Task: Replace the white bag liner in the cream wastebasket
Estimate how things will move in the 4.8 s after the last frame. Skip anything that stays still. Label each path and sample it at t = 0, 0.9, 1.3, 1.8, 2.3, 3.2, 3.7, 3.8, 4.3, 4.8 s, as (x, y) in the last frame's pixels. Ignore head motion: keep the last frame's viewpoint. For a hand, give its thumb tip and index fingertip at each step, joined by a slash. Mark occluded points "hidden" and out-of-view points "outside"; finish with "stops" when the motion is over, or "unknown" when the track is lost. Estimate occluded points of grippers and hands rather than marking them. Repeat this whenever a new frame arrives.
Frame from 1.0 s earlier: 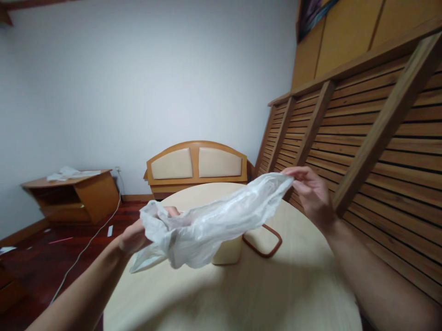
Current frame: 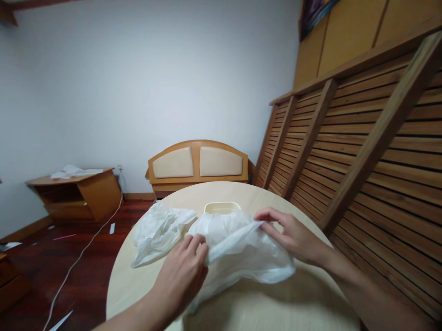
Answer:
white plastic bag liner: (233, 252) (214, 210) (221, 233) (224, 235) (225, 233) (222, 231) (229, 237) (231, 240) (231, 237) (228, 244)
cream wastebasket: (222, 212) (222, 212) (222, 212) (222, 212) (222, 212) (222, 212) (225, 227) (226, 230) (226, 234) (224, 238)
right hand: (259, 223)/(254, 223) (234, 205)/(229, 194) (260, 246)/(256, 251) (244, 231)/(238, 225) (260, 227)/(262, 233) (235, 198)/(233, 194) (233, 203)/(236, 210) (234, 204)/(237, 211) (236, 193)/(237, 198) (227, 214)/(222, 210)

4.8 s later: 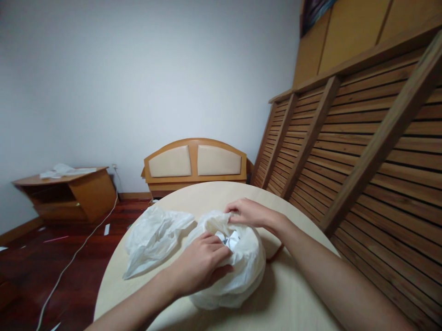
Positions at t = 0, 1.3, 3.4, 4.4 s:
white plastic bag liner: (230, 257) (221, 272) (225, 261) (226, 249)
cream wastebasket: (226, 256) (219, 262) (221, 249) (222, 241)
brown rim ring: (274, 249) (274, 249) (274, 249) (264, 229)
left hand: (232, 266)/(223, 266) (214, 239)/(213, 232) (214, 262)/(189, 210) (222, 256)/(207, 217)
right hand: (227, 222)/(222, 217) (231, 234)/(227, 221) (243, 258)/(244, 225) (244, 239)/(238, 224)

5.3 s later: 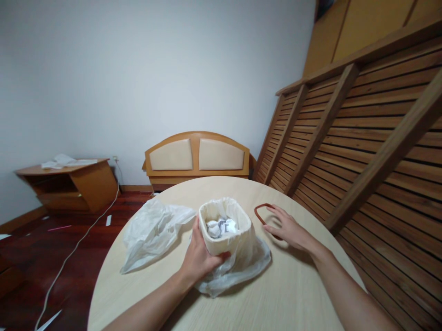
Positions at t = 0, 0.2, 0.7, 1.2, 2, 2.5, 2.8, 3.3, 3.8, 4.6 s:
white plastic bag liner: (230, 246) (231, 244) (221, 250) (218, 251) (222, 246) (202, 176) (180, 186) (182, 195) (174, 196) (174, 196)
cream wastebasket: (224, 239) (227, 240) (225, 242) (224, 241) (222, 237) (189, 168) (172, 178) (176, 192) (171, 193) (171, 193)
brown rim ring: (270, 221) (266, 209) (231, 225) (232, 225) (224, 225) (187, 155) (169, 167) (170, 179) stops
left hand: (226, 253)/(201, 214) (228, 254)/(203, 217) (228, 252)/(208, 224) (229, 255)/(212, 229) (227, 245)/(205, 215) (202, 173)/(169, 162) (185, 182)/(154, 174) (188, 189)/(156, 182) (230, 239)/(231, 228) (227, 240)/(227, 226)
right hand: (264, 225)/(265, 208) (258, 218)/(260, 193) (227, 243)/(234, 204) (218, 251)/(225, 203) (224, 219)/(221, 198) (255, 209)/(254, 198) (249, 214)/(248, 205) (243, 224)/(242, 219) (236, 232)/(239, 221) (232, 236)/(231, 224)

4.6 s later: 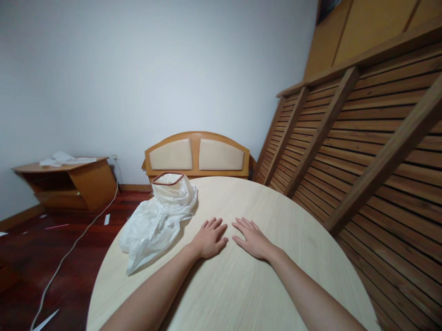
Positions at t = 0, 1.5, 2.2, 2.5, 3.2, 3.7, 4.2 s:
white plastic bag liner: (175, 195) (175, 195) (175, 195) (175, 195) (185, 196) (228, 205) (237, 236)
cream wastebasket: (171, 192) (171, 192) (171, 192) (171, 192) (180, 192) (223, 203) (235, 230)
brown rim ring: (168, 179) (168, 179) (168, 179) (168, 179) (177, 177) (221, 186) (236, 208)
left hand: (228, 240)/(228, 226) (228, 240)/(228, 227) (226, 235)/(226, 224) (195, 193)/(199, 188) (180, 181)/(182, 180) (220, 201)/(223, 198) (223, 224)/(231, 221)

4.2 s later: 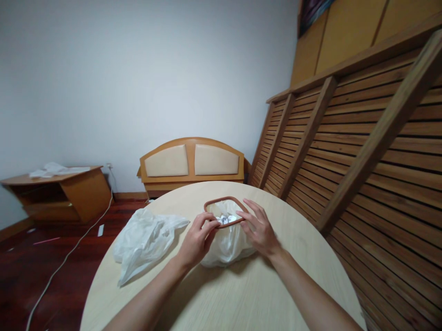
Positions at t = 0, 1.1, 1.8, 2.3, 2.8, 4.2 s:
white plastic bag liner: (227, 238) (224, 240) (223, 248) (222, 250) stops
cream wastebasket: (225, 233) (224, 235) (224, 238) stops
left hand: (214, 228)/(221, 224) (226, 237)/(211, 216) (217, 230)/(220, 231) (220, 229)/(221, 232) (220, 229)/(220, 232) (218, 232)/(211, 207)
right hand: (242, 221)/(236, 212) (225, 234)/(220, 231) (233, 233)/(232, 233) (234, 234)/(233, 234) (234, 236)/(236, 236) (237, 238)/(238, 202)

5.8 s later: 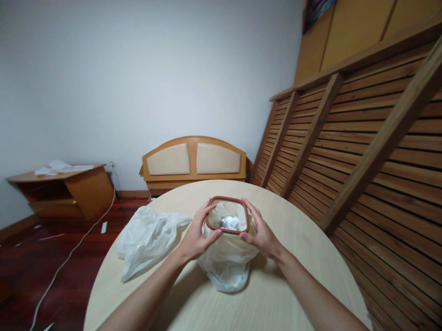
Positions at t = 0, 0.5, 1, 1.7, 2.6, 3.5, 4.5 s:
white plastic bag liner: (227, 249) (227, 249) (228, 249) (229, 250) (231, 249) (228, 240) (228, 239)
cream wastebasket: (228, 239) (228, 238) (228, 238) (229, 239) (230, 238) (227, 231) (227, 230)
brown rim ring: (228, 214) (228, 213) (228, 213) (230, 213) (254, 197) (272, 216) (282, 209)
left hand: (222, 230)/(218, 205) (221, 230)/(214, 200) (221, 231)/(214, 200) (222, 232)/(214, 201) (221, 234)/(219, 235) (219, 228)/(217, 229) (219, 228)/(217, 228)

